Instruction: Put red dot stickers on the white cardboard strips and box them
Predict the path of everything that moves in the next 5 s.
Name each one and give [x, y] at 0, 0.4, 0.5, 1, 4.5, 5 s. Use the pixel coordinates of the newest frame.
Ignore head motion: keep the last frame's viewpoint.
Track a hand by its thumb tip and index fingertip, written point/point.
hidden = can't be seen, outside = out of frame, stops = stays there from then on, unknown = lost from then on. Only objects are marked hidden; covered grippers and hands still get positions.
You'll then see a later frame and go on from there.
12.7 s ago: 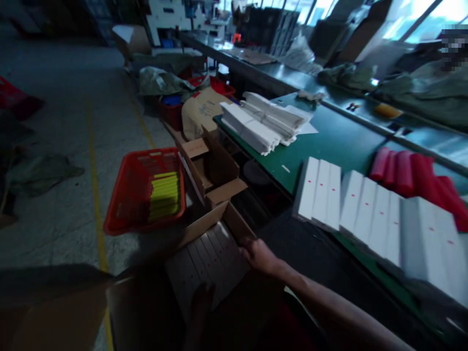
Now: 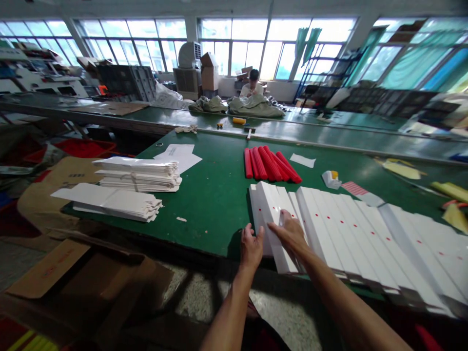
bunch of white cardboard strips with red dots: [280, 222] [306, 221] [304, 220] [305, 225] outside outside
left hand: [260, 228]/[251, 224] [288, 231]/[276, 220] [298, 232]/[284, 220] [307, 245]/[283, 227] outside outside
right hand: [270, 222]/[283, 211] [286, 220]/[302, 214] [288, 219]/[301, 219] [303, 227]/[322, 220] unknown

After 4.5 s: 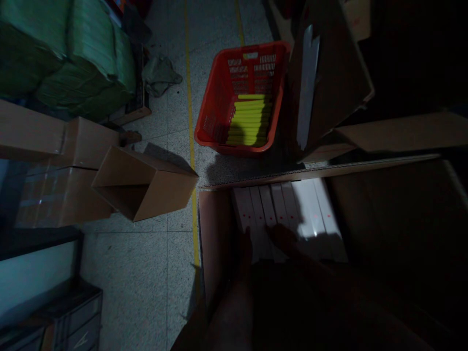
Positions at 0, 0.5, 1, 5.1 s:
bunch of white cardboard strips with red dots: [265, 219] [267, 221] [265, 220] outside
left hand: [248, 229]/[242, 229] [252, 228]/[244, 221] [249, 221]/[238, 218] unknown

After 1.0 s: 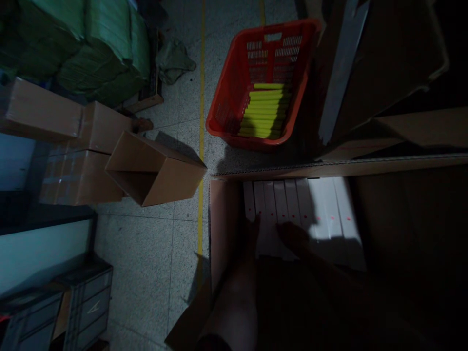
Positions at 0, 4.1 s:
bunch of white cardboard strips with red dots: [275, 216] outside

